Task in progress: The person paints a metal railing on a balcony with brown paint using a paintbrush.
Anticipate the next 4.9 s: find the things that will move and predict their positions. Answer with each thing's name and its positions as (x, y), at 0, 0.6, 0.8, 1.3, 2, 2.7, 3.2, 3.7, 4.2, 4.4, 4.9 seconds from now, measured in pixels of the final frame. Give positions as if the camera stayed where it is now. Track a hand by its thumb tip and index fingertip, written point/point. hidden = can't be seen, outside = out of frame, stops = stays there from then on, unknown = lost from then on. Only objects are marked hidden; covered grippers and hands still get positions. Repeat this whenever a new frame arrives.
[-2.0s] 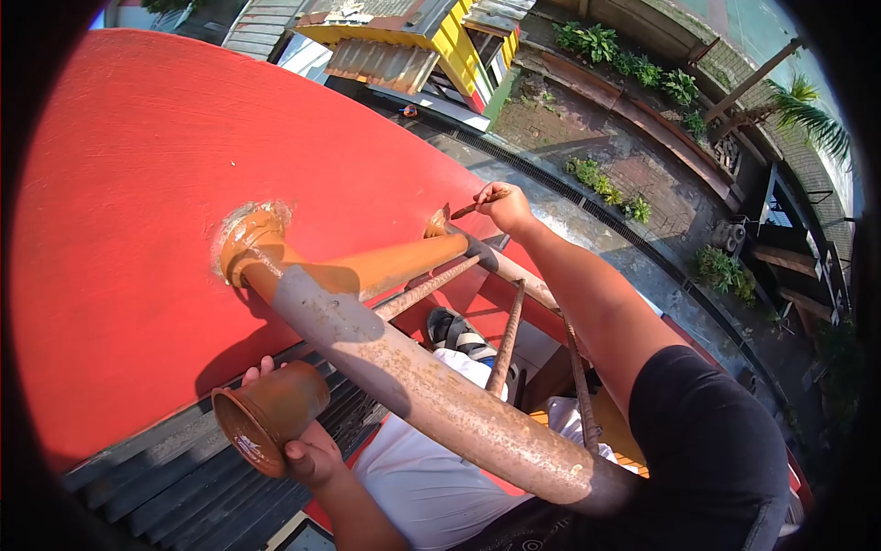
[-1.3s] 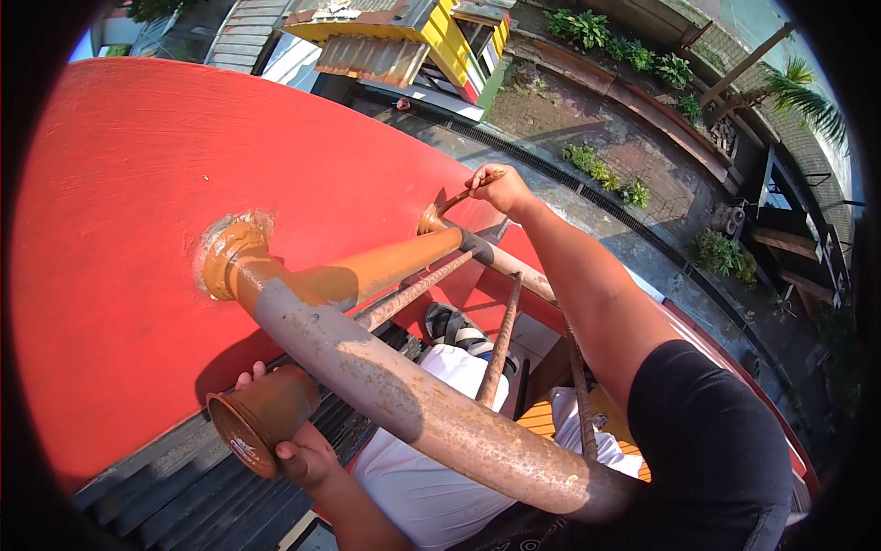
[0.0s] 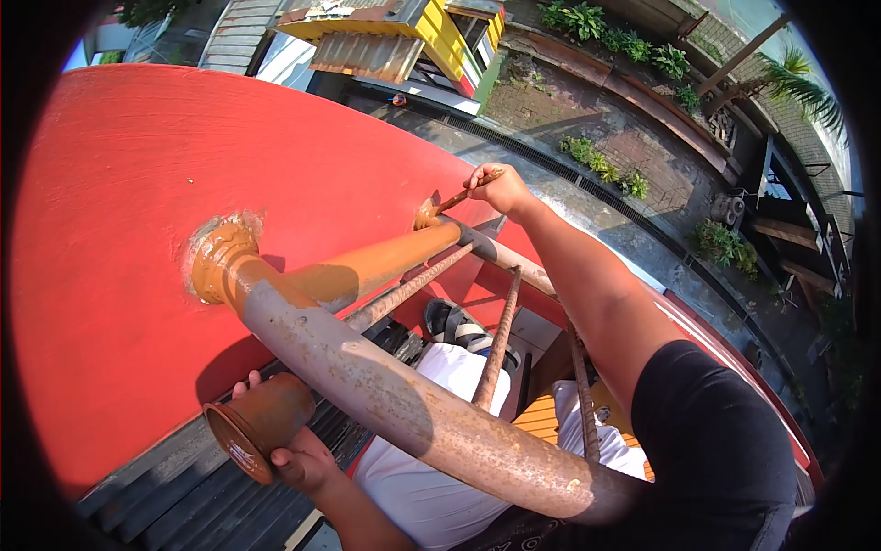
paintbrush coated in brown paint: (460, 197) (454, 190) (452, 190) (457, 191) (460, 192) (460, 191) (480, 193) (476, 185) (483, 173) (455, 96) hidden
plastic cup of brown paint: (260, 424) (259, 425) (258, 424) (261, 423) (263, 425) (265, 424) (264, 424) (262, 423) (264, 440) (281, 463) (335, 504)
left hand: (273, 461)/(229, 390) (271, 461)/(228, 390) (273, 460)/(229, 388) (276, 459)/(230, 389) (276, 460)/(232, 391) (278, 459)/(234, 391) (277, 461)/(232, 390) (276, 460)/(231, 391) (285, 477)/(231, 403) (325, 503)/(250, 414) (408, 533)/(308, 480)
right hand: (468, 195)/(472, 187) (464, 190)/(469, 180) (461, 190)/(466, 181) (465, 190)/(470, 183) (464, 195)/(465, 190) (463, 193)/(463, 187) (481, 192)/(485, 184) (483, 185)/(487, 174) (484, 168)/(486, 156) (449, 94)/(452, 66) unknown

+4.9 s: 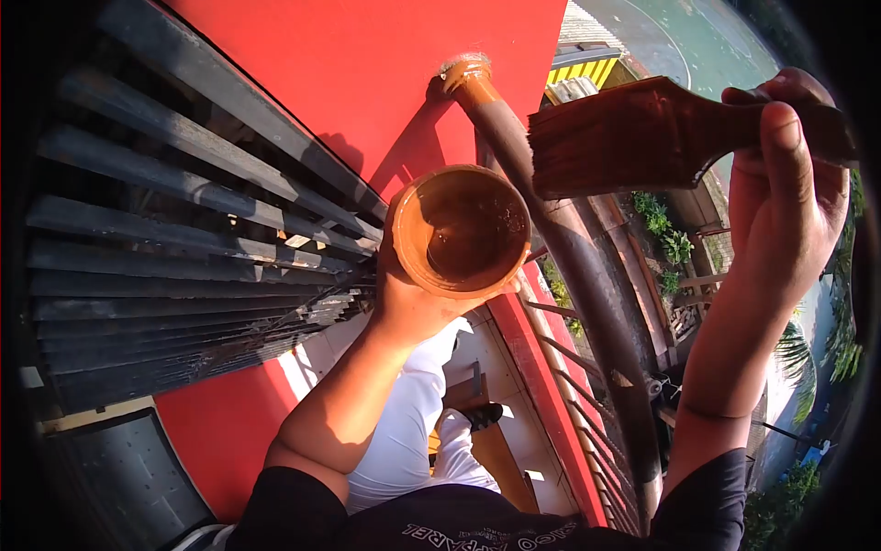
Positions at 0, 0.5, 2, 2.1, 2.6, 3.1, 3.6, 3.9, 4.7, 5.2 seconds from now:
paintbrush coated in brown paint: (674, 134) (564, 208) (625, 181) (622, 180) (612, 143) (602, 102) (554, 180) (535, 201) (523, 203) (528, 212)
plastic cup of brown paint: (460, 233) (491, 258) (478, 243) (476, 242) (462, 211) (367, 184) (386, 140) (400, 142) (407, 137) (392, 142)
left hand: (513, 283)/(462, 198) (543, 291)/(475, 203) (528, 277)/(466, 199) (525, 273)/(462, 198) (518, 259)/(454, 177) (426, 231)/(371, 145) (393, 195)/(356, 95) (436, 176)/(353, 98) (439, 166)/(365, 96) (418, 169)/(351, 99)
right hand: (783, 125)/(775, 86) (533, 215)/(585, 138) (678, 128)/(676, 108) (678, 128)/(674, 103) (644, 115)/(633, 103) (625, 88)/(616, 83) (574, 174)/(575, 172) (547, 195)/(551, 200) (530, 197)/(537, 204) (534, 207)/(541, 212)

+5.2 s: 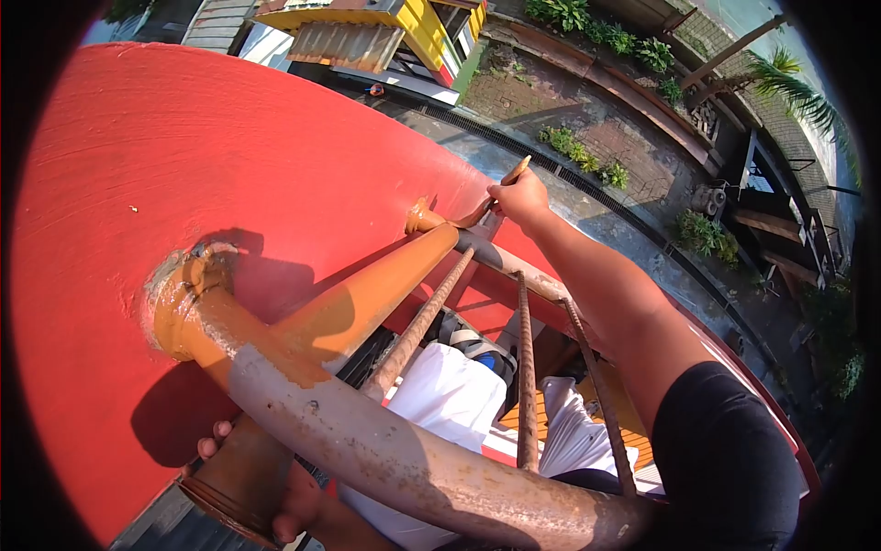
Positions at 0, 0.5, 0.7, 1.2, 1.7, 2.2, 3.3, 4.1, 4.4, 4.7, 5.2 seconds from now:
paintbrush coated in brown paint: (490, 200) (500, 212) (499, 199) (502, 206) (472, 181) (490, 194) (519, 196) (545, 213) (513, 214) (520, 224) (552, 236)
right hand: (492, 189)/(505, 188) (505, 197)/(518, 193) (505, 182)/(516, 180) (501, 193)/(513, 186) (477, 167)/(492, 166) (496, 183)/(509, 175) (522, 181)/(535, 179) (540, 206)/(550, 196) (510, 211)/(516, 197) (522, 232)/(521, 220) (559, 240)/(556, 228)

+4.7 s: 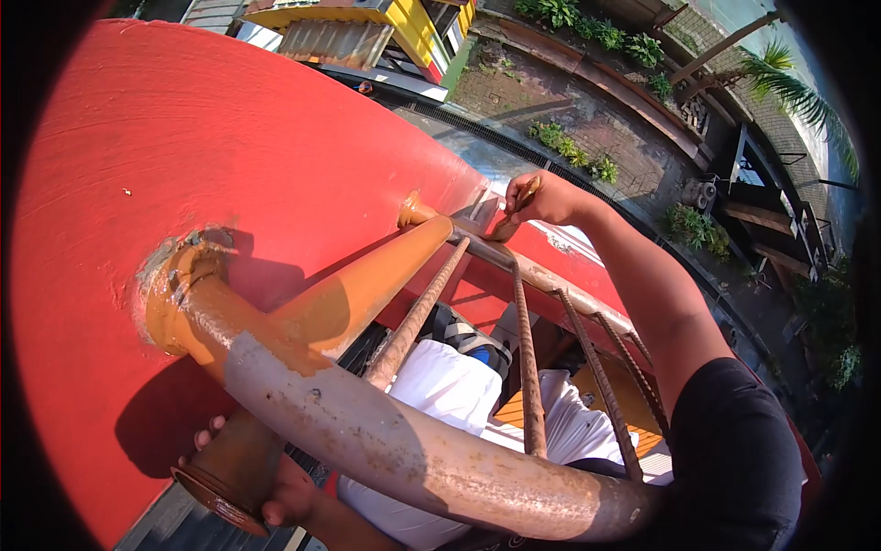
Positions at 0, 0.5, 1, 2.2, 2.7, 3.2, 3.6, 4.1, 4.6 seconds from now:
paintbrush coated in brown paint: (513, 215) (545, 226) (557, 241) (543, 228) (586, 247) (580, 239) (502, 172) (498, 193) (493, 199)
right hand: (516, 222)/(514, 210) (553, 230)/(550, 218) (571, 234)/(570, 221) (549, 232)/(544, 221) (595, 245)/(593, 233) (586, 237)/(583, 225) (506, 164)/(509, 150) (501, 175)/(513, 169) (492, 180)/(507, 179)

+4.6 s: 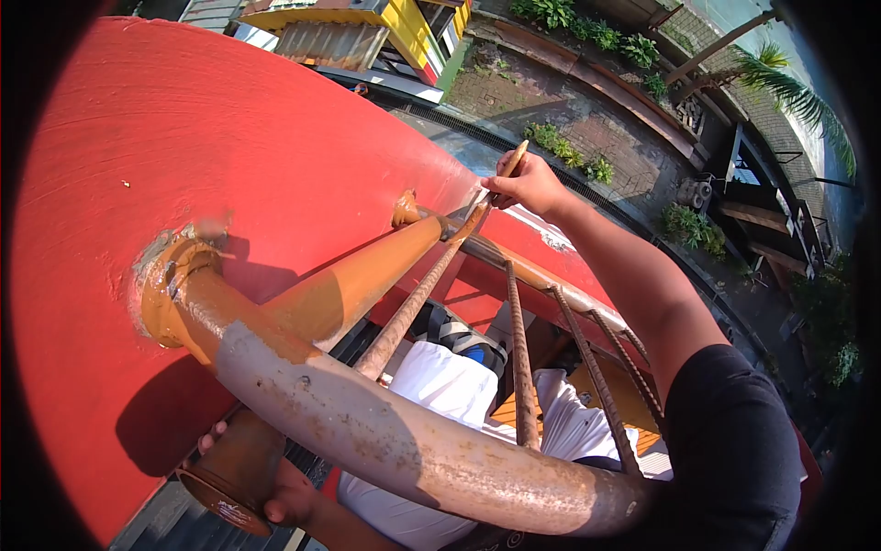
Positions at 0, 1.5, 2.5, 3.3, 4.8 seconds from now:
paintbrush coated in brown paint: (486, 197) (488, 183) (494, 199) (493, 198) (439, 186)
right hand: (485, 178)/(499, 177) (494, 154)/(507, 156) (496, 178)/(507, 179) (489, 182)/(506, 179) (443, 163)/(458, 166)

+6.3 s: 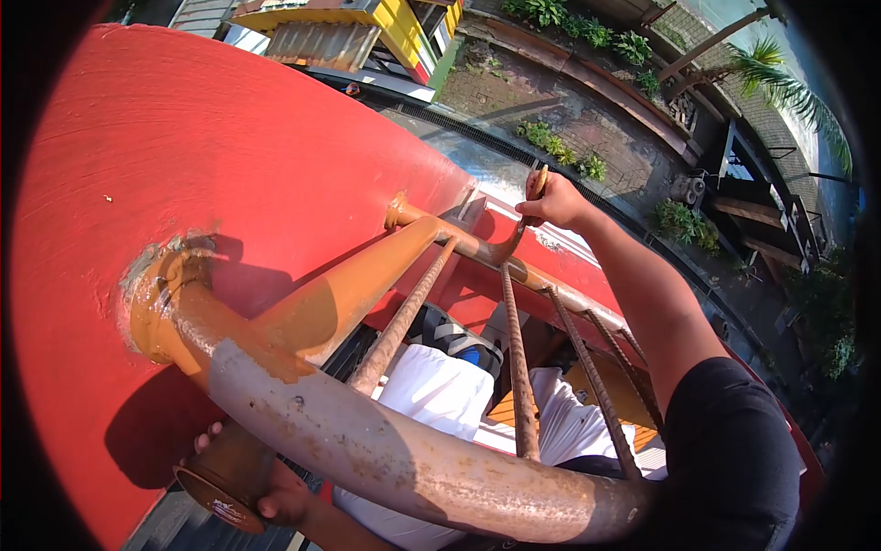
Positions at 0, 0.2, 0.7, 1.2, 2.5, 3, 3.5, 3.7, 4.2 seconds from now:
paintbrush coated in brown paint: (523, 222) (526, 194) (562, 236) outside hidden hidden hidden hidden hidden
plastic cup of brown paint: (229, 472) (229, 475) (234, 484) (342, 543) outside outside outside outside outside
left hand: (257, 512)/(184, 451) (259, 517)/(186, 454) (271, 519)/(192, 458) outside/(318, 518) outside outside outside outside outside
right hand: (517, 206)/(534, 201) (519, 178)/(536, 175) (553, 226)/(566, 216) unknown

